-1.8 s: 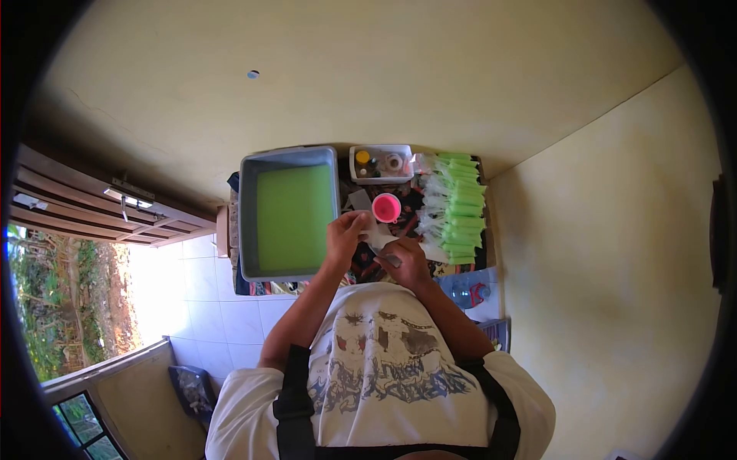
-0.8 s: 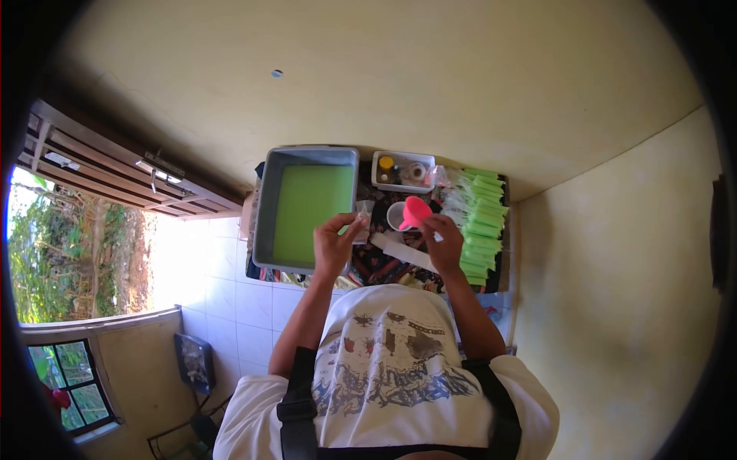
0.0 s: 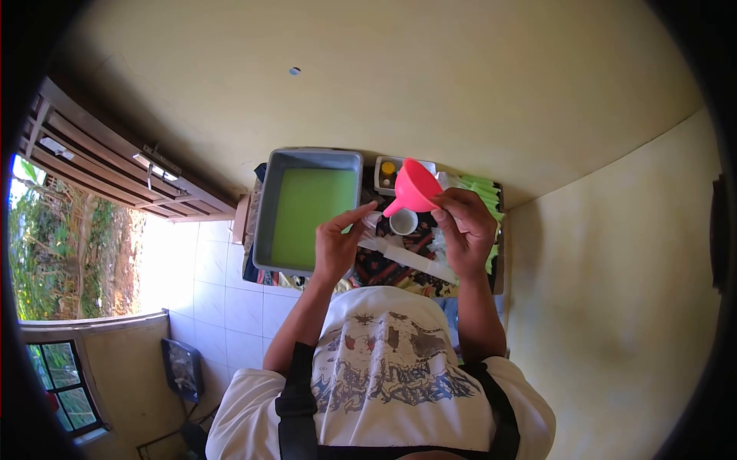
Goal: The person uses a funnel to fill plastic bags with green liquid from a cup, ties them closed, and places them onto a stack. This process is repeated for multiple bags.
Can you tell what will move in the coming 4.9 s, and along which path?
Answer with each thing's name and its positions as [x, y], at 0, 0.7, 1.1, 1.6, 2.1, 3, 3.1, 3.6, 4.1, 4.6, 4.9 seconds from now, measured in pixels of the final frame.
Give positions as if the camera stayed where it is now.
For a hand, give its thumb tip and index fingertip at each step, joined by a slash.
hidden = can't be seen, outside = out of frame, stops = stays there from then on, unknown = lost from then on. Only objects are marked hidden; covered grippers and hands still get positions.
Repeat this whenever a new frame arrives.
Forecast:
pink funnel: [415, 189] [388, 198] [384, 203] [376, 212] [368, 213] [261, 229] [255, 230] [242, 240] [301, 217] [372, 207] [378, 202]
translucent plastic cup: [403, 221] [403, 221] [403, 221] [403, 221] [403, 221] [328, 198] [316, 204] [296, 227] [339, 194] [392, 174] [395, 165]
narrow clear plastic bag: [370, 222] [364, 234] [365, 237] [368, 241] [335, 240] [285, 239] [279, 238] [242, 265] [287, 249] [350, 227] [361, 227]
left hand: [372, 219]/[373, 213] [368, 233]/[365, 227] [369, 239]/[363, 233] [378, 240]/[367, 214] [364, 233]/[362, 209] [273, 242]/[246, 222] [267, 245]/[241, 224] [254, 253]/[230, 233] [305, 235]/[287, 204] [369, 221]/[360, 184] [373, 217]/[363, 181]
right hand: [432, 209]/[434, 197] [405, 222]/[406, 210] [400, 226]/[401, 216] [392, 235]/[388, 224] [377, 241]/[372, 234] [333, 212]/[333, 181] [324, 212]/[313, 191] [304, 236]/[297, 211] [346, 216]/[353, 172] [410, 198]/[386, 168] [406, 190]/[380, 171]

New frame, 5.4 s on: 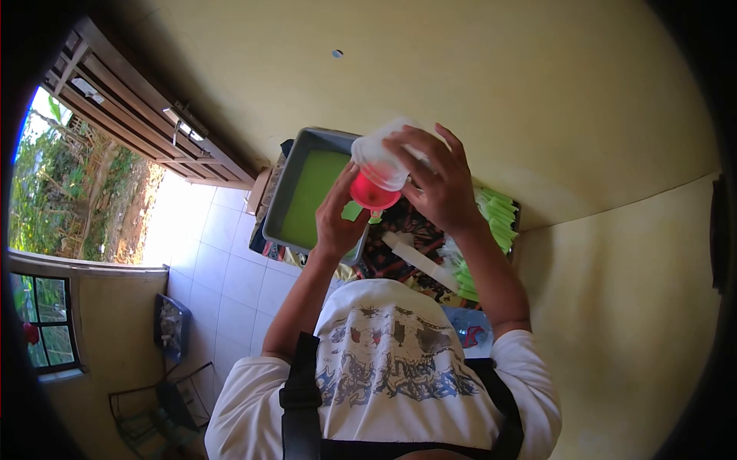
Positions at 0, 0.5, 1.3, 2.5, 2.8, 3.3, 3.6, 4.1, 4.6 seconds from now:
pink funnel: [375, 191] [303, 197] [289, 195] [364, 196] [375, 203] [428, 197] [436, 207] [420, 215] [420, 215]
translucent plastic cup: [386, 154] [337, 188] [324, 180] [415, 194] [417, 217] stops
narrow clear plastic bag: [362, 215] hidden hidden [346, 218] [362, 224] [408, 230] [405, 223] [409, 229] [414, 221]
left hand: [370, 205]/[357, 165] [302, 212]/[286, 188] [285, 209]/[268, 183] [360, 213]/[348, 178] [371, 220]/[358, 182] [403, 220]/[384, 180] [408, 215]/[403, 187] [415, 217]/[413, 203] [409, 230]/[420, 215]
right hand: [399, 176]/[386, 141] [344, 200]/[340, 175] [332, 198]/[339, 164] [405, 209]/[437, 186] [408, 230]/[432, 205] [423, 216]/[461, 172] [431, 219]/[451, 191] [400, 235]/[407, 218] [410, 222]/[411, 213]

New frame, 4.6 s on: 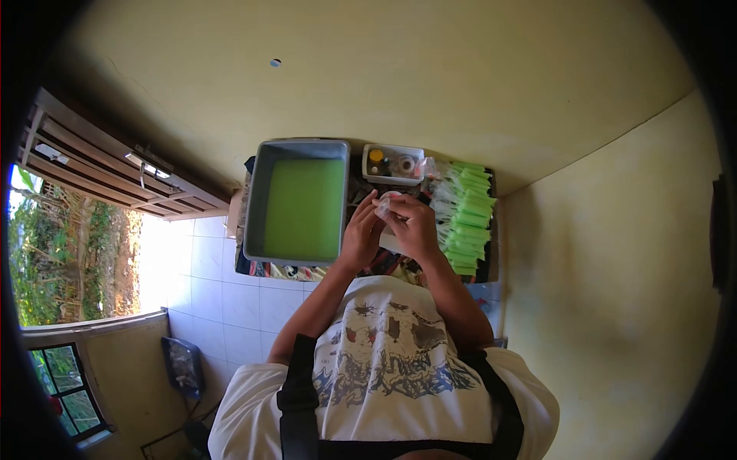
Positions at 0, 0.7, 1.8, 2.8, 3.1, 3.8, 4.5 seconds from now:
narrow clear plastic bag: [383, 209] [395, 220] [393, 230] [409, 231] [414, 236] [422, 232] [409, 237]
left hand: [382, 219]/[389, 202] [388, 222]/[395, 213] [382, 224]/[391, 228] [417, 218]/[411, 218] [412, 228]/[411, 227] [413, 231]/[409, 224] [406, 214]/[408, 204]
right hand: [379, 211]/[379, 202] [402, 211]/[400, 208] [410, 248]/[404, 245] [408, 223]/[409, 213] [410, 231]/[410, 218] [416, 229]/[420, 222] [409, 216]/[414, 212]

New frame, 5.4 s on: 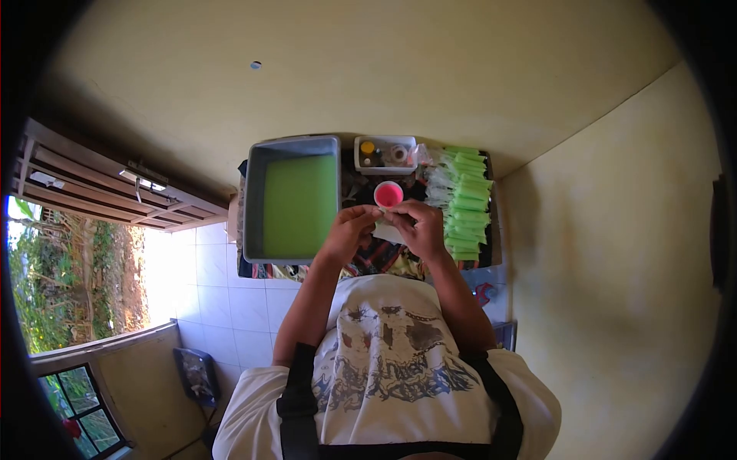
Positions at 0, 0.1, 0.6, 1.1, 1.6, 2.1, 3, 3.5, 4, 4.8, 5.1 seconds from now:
narrow clear plastic bag: [383, 217] [380, 218] [369, 210] [366, 202] [355, 208] [394, 203] [469, 195] [465, 204] hidden hidden hidden
left hand: [377, 210]/[380, 213] [373, 210]/[377, 215] [367, 211]/[365, 203] [363, 204]/[360, 200] [354, 207]/[355, 202] [384, 210]/[387, 205] [454, 190]/[454, 188] [426, 213]/[424, 204] [368, 219]/[373, 211] [367, 212]/[383, 224] [377, 196]/[384, 199]
right hand: [389, 215]/[392, 207] [386, 216]/[388, 211] [376, 200]/[372, 205] [384, 183]/[379, 186] [356, 193]/[356, 191] [399, 187]/[395, 188] [476, 201]/[474, 192] [474, 210]/[473, 201] [394, 245]/[394, 233] [381, 235]/[384, 229] [396, 255]/[395, 248]

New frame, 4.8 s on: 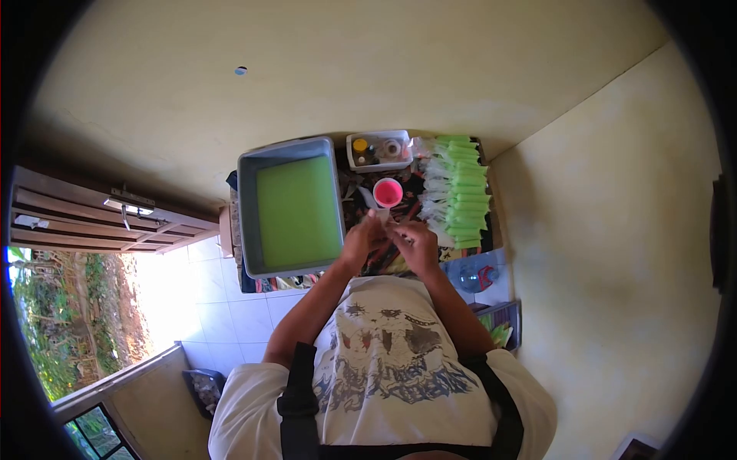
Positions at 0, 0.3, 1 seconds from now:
left hand: [373, 214]/[389, 223] [382, 196]/[388, 198] [378, 216]/[374, 212]
right hand: [390, 236]/[393, 229] [406, 253]/[404, 246] [395, 210]/[393, 203]

